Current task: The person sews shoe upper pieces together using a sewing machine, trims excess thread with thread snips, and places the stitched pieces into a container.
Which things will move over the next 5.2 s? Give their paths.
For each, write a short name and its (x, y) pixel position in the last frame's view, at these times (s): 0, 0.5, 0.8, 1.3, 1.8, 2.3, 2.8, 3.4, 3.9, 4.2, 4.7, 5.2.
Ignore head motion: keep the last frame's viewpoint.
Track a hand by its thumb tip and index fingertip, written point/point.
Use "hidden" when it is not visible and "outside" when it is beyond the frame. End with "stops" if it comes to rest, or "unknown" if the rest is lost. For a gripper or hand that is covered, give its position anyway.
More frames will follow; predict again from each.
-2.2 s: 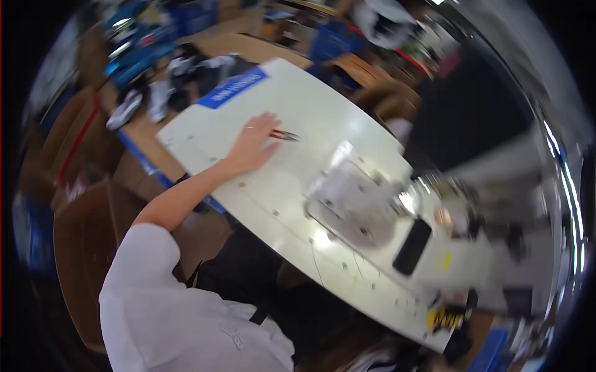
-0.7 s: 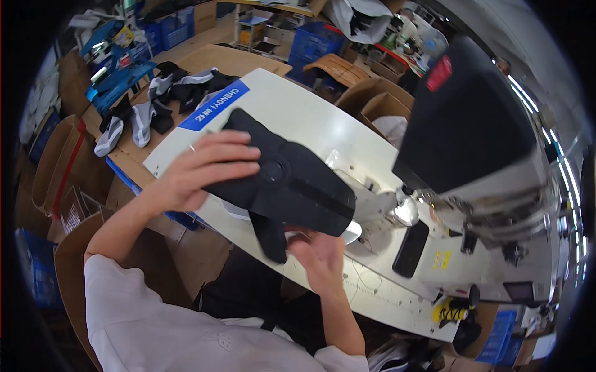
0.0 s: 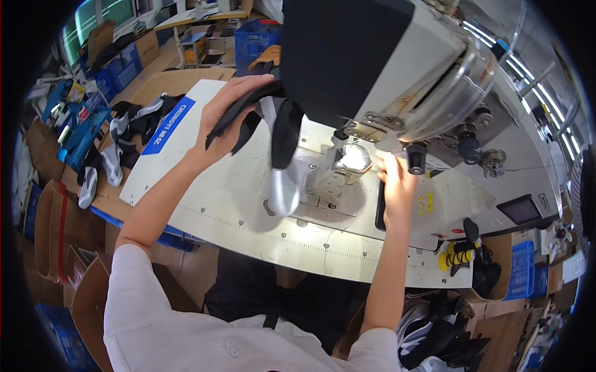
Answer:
black and white shoe upper: (268, 126) (283, 150) (292, 160) (324, 189) (320, 179) (316, 167) (328, 187) (326, 183) (329, 182) (330, 186) (331, 187) (334, 184)
left hand: (251, 105)/(266, 80) (274, 115)/(283, 97) (299, 142)/(309, 126) (308, 190)/(331, 180) (316, 175)/(331, 152) (312, 172)/(326, 154) (314, 187)/(330, 169) (311, 178)/(330, 159) (311, 180)/(330, 160) (315, 191)/(331, 163) (310, 193)/(330, 165) (313, 177)/(332, 162)
right hand: (387, 161)/(385, 161) (349, 143)/(352, 142) (368, 154)/(371, 152) (377, 176)/(380, 176) (359, 189)/(360, 181) (370, 199)/(371, 193) (353, 198)/(353, 176) (344, 189)/(350, 175) (344, 184)/(350, 174) (339, 195)/(357, 171) (346, 184)/(351, 191) (343, 183)/(355, 178)

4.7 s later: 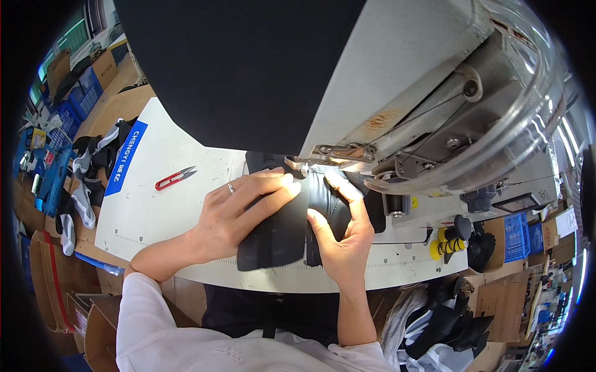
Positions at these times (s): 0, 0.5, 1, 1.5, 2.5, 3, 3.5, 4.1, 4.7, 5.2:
black and white shoe upper: (296, 214) (299, 210) (297, 193) (298, 187) (303, 184) (307, 182) (293, 169) (286, 162) (289, 163) (279, 169)
left hand: (274, 224)/(289, 192) (274, 207)/(291, 187) (271, 222)/(292, 203) (271, 210)/(293, 196) (270, 191)/(284, 191) (284, 197)/(288, 188) (279, 188)/(291, 184) (275, 191)/(286, 188) (275, 184)/(280, 182) (273, 176)/(280, 162)
right hand: (314, 207)/(321, 212) (310, 205)/(323, 196) (309, 205)/(328, 181) (314, 202)/(336, 173) (314, 199)/(333, 168) (316, 208)/(344, 173) (322, 199)/(326, 185) stops

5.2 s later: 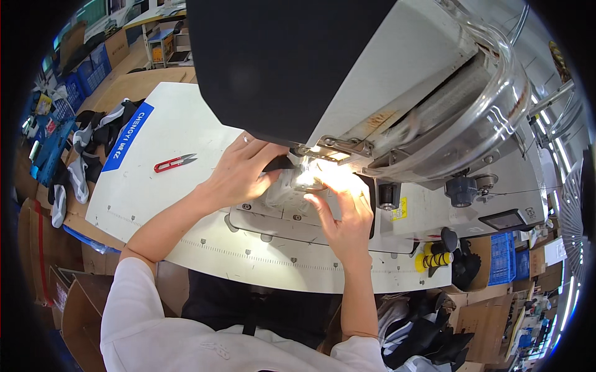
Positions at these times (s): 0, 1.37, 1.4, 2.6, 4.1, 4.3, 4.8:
black and white shoe upper: (279, 164) (180, 239) (182, 241) (266, 228) (262, 222) stops
left hand: (271, 171)/(280, 157) (96, 250)/(108, 217) (95, 254)/(108, 219) (266, 188)/(257, 189) (261, 180)/(266, 145) (261, 178)/(267, 146) (265, 177)/(274, 151)
right hand: (309, 197)/(321, 185) (222, 221)/(227, 207) (220, 213)/(224, 204) (312, 201)/(315, 190) (310, 198)/(314, 183) stops

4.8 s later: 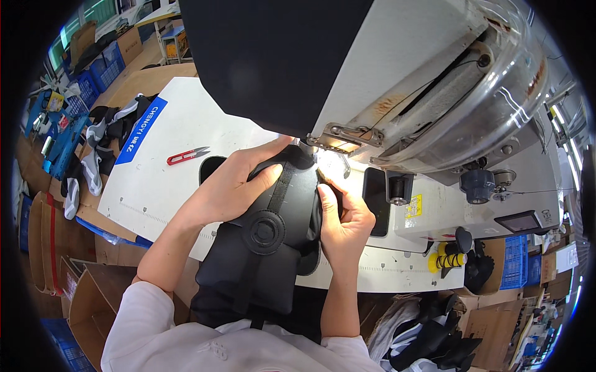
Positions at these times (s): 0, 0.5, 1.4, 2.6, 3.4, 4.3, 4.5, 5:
black and white shoe upper: (275, 216) (273, 216) (286, 215) (282, 211) (296, 201) (311, 203) stops
left hand: (275, 170)/(285, 144) (273, 171)/(285, 145) (246, 297)/(292, 272) (250, 276)/(290, 263) (256, 250)/(289, 235) (255, 231)/(289, 218) (261, 219)/(292, 210) (254, 223)/(293, 214)
right hand: (322, 192)/(329, 176) (320, 192)/(325, 178) (329, 216)/(328, 205) (338, 209)/(329, 188) (339, 216)/(326, 204) (357, 209)/(330, 196) (360, 206)/(342, 190) (359, 201)/(359, 190)

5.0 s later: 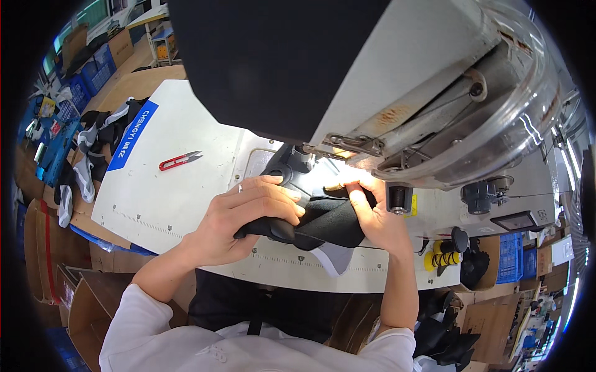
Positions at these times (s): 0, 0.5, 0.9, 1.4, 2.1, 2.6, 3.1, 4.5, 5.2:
black and white shoe upper: (309, 206) (316, 203) (314, 202) (316, 199) (225, 159) (211, 241) (207, 249) (287, 175) (286, 176)
left hand: (250, 230)/(289, 220) (261, 210)/(291, 198) (263, 198)/(294, 183) (285, 197)/(300, 180) (196, 111)/(186, 103) (168, 215)/(162, 200) (174, 220)/(166, 207) (278, 198)/(283, 200) (272, 201)/(274, 198)
right hand: (355, 205)/(354, 194) (354, 190)/(364, 192) (353, 190)/(360, 181) (352, 183)/(358, 185) (338, 197)/(340, 194) (235, 231)/(239, 217) (239, 243)/(235, 217) (352, 169)/(348, 160) (341, 175)/(340, 172)

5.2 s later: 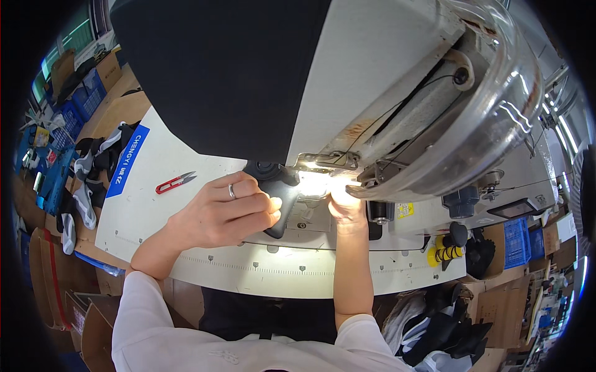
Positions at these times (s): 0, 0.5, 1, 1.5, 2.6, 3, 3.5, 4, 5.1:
black and white shoe upper: (277, 191) (278, 191) (280, 185) (257, 166) (277, 249) (276, 245) (269, 246) (265, 246) (273, 250)
red thread snips: (175, 182) (175, 182) (175, 182) (175, 182) (175, 182) (175, 182) (175, 182) (175, 182) (178, 214)
left hand: (265, 217)/(265, 214) (268, 222)/(270, 219) (268, 212)/(269, 207) (245, 158)/(247, 138) (279, 170)/(279, 170) (272, 161)/(278, 153) (277, 160)/(280, 150) (268, 144)/(273, 140) (170, 224)/(174, 219)
right hand: (333, 182)/(332, 180) (334, 188)/(338, 185) (345, 190)/(336, 167) (338, 153)/(337, 154) (296, 216)/(296, 222) (295, 206)/(299, 209) (296, 208)/(294, 207) (299, 197)/(302, 201) (255, 269)/(251, 262)

